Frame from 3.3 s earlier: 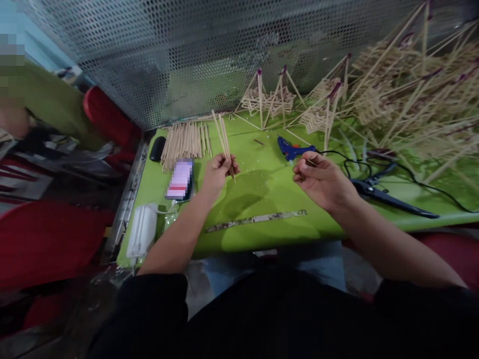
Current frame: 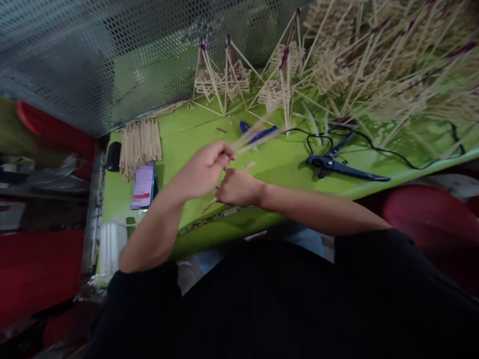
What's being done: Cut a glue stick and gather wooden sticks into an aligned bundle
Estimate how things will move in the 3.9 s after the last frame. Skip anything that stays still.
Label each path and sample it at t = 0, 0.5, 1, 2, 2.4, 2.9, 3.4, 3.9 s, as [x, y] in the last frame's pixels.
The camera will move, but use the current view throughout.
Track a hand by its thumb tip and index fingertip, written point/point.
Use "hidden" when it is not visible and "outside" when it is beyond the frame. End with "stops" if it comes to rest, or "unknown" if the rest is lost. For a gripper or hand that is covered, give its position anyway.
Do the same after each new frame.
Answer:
bundle of wooden sticks: [231, 186] hidden hidden [253, 133] [241, 144] [237, 145] [236, 144] [252, 127]
left hand: [225, 157]/[231, 160] [304, 195]/[316, 205] [239, 163]/[240, 173] [160, 153]/[160, 151] [166, 158]/[170, 157] [171, 160]/[173, 156] [173, 160]/[178, 161] [207, 162]/[201, 161]

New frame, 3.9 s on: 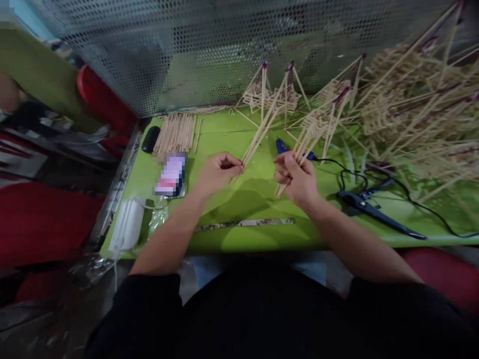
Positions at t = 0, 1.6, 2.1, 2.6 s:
bundle of wooden sticks: [305, 150] [291, 160] [289, 160] [298, 156]
left hand: [243, 168]/[237, 166] [209, 134]/[196, 131] [201, 132]/[194, 126] unknown
right hand: [283, 155]/[278, 163] [269, 164]/[283, 174] [269, 166]/[282, 174] [277, 156]/[278, 164]

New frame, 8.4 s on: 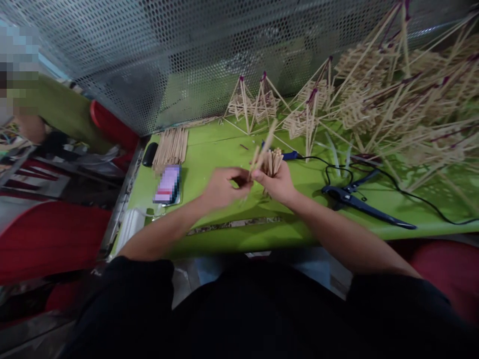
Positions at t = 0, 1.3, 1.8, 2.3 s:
bundle of wooden sticks: [271, 165] [259, 174] [258, 173] [259, 169]
left hand: [251, 183]/[249, 183] [199, 145]/[184, 143] [188, 151]/[177, 145] [193, 142]/[182, 139]
right hand: [248, 172]/[255, 170] [237, 184]/[254, 188] stops

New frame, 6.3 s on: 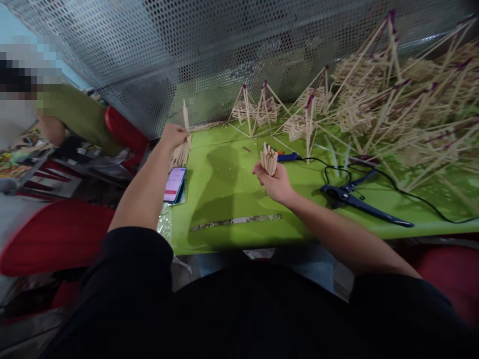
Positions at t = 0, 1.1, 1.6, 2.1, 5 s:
left hand: [197, 132]/[190, 139] [193, 154]/[187, 152] [196, 149]/[188, 145] [190, 137]/[186, 137] [262, 196]/[259, 196]
right hand: [250, 166]/[255, 174] [243, 171]/[253, 175] [247, 168]/[256, 174] [247, 167]/[256, 172] [246, 174]/[257, 179]

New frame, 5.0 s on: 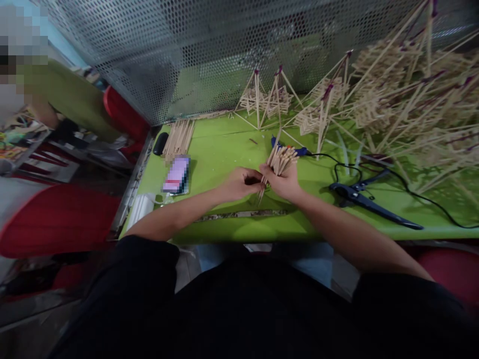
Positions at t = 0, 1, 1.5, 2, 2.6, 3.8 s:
bundle of wooden sticks: [278, 163] [274, 163] [272, 162] [279, 155] [276, 133] [274, 165]
left hand: [271, 191]/[266, 190] [197, 137]/[191, 133] unknown
right hand: [256, 167]/[266, 173] [250, 172]/[261, 177] [249, 172]/[261, 176] [251, 162]/[255, 158] [252, 148]/[256, 143] [241, 178]/[249, 182]

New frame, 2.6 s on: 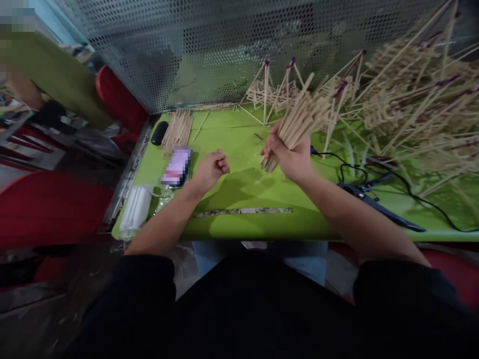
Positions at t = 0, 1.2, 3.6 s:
bundle of wooden sticks: [293, 127] [284, 162] [213, 164]
left hand: [232, 148]/[220, 162] [238, 161]/[227, 174] [234, 174]/[230, 174]
right hand: [268, 140]/[269, 137] [249, 173]/[255, 178] unknown

